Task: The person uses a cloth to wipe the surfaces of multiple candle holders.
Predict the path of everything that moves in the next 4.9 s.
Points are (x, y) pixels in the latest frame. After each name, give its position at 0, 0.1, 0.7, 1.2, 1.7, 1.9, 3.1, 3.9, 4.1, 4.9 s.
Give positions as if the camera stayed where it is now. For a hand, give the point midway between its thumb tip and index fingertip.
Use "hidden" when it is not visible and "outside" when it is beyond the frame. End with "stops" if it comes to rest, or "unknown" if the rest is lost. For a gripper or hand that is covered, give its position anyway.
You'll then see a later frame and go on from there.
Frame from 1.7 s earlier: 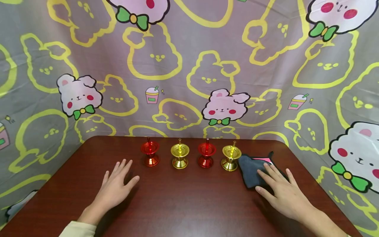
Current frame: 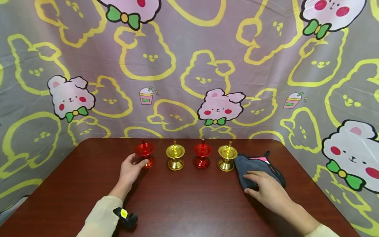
red metallic candle holder: (146, 154) (146, 154) (145, 153) (145, 154) (143, 156) (140, 158) (163, 182) (186, 193) stops
dark gray and pink cloth: (258, 170) (258, 170) (257, 170) (259, 170) (259, 169) (258, 169) (240, 194) (213, 195) (213, 194) (207, 195)
left hand: (143, 158) (144, 157) (146, 154) (145, 154) (142, 155) (140, 157) (165, 178) (188, 187) (189, 188) (191, 189)
right hand: (244, 184) (244, 184) (243, 185) (244, 184) (245, 180) (246, 177) (242, 167) (215, 169) (211, 170) (197, 186)

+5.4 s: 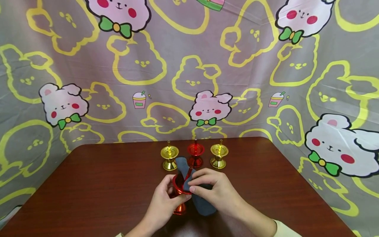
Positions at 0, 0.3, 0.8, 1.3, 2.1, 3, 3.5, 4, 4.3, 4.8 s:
red metallic candle holder: (181, 190) (181, 191) (182, 196) (183, 196) (180, 195) (179, 195) (179, 193) (180, 191) (179, 191) (180, 200)
dark gray and pink cloth: (198, 188) (198, 188) (194, 189) (196, 192) (194, 193) (195, 197) (196, 198) (199, 200) stops
left hand: (187, 188) (187, 187) (188, 192) (188, 192) (186, 195) (182, 192) (181, 192) (185, 192) (184, 192) (184, 200)

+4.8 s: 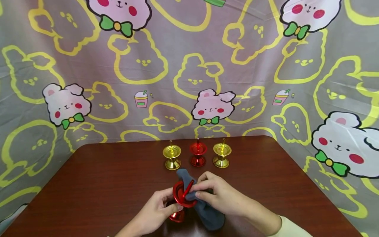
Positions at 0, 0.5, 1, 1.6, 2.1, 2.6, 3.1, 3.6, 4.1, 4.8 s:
red metallic candle holder: (182, 200) (180, 197) (179, 191) (179, 199) (180, 197) (180, 191) (179, 195) (176, 199) (178, 193) (179, 188)
left hand: (186, 200) (185, 197) (185, 193) (179, 196) (182, 198) (184, 194) (178, 191) (179, 194) (182, 189) (179, 184)
right hand: (192, 195) (190, 194) (187, 196) (191, 197) (191, 195) (190, 192) (191, 192) (189, 195) (190, 191) (194, 179)

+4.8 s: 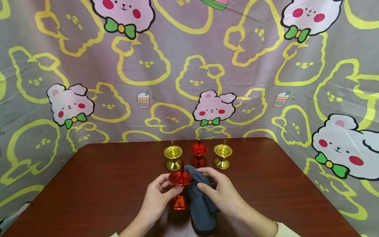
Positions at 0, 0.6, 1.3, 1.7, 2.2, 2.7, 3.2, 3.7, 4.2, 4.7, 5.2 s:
right hand: (195, 179) (194, 180) (190, 187) (190, 186) (190, 186) (192, 184) (191, 186) stops

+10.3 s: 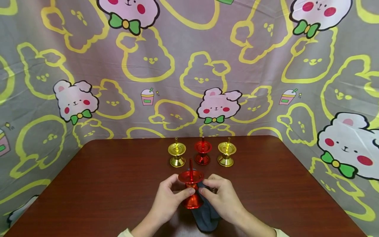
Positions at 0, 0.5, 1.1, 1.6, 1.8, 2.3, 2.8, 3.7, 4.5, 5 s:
left hand: (192, 186) (193, 186) (189, 182) (190, 184) (191, 187) (191, 186) (190, 185) (187, 185) stops
right hand: (198, 190) (197, 189) (196, 185) (198, 184) (197, 186) (196, 187) (194, 186) (196, 185) (193, 187) (190, 188)

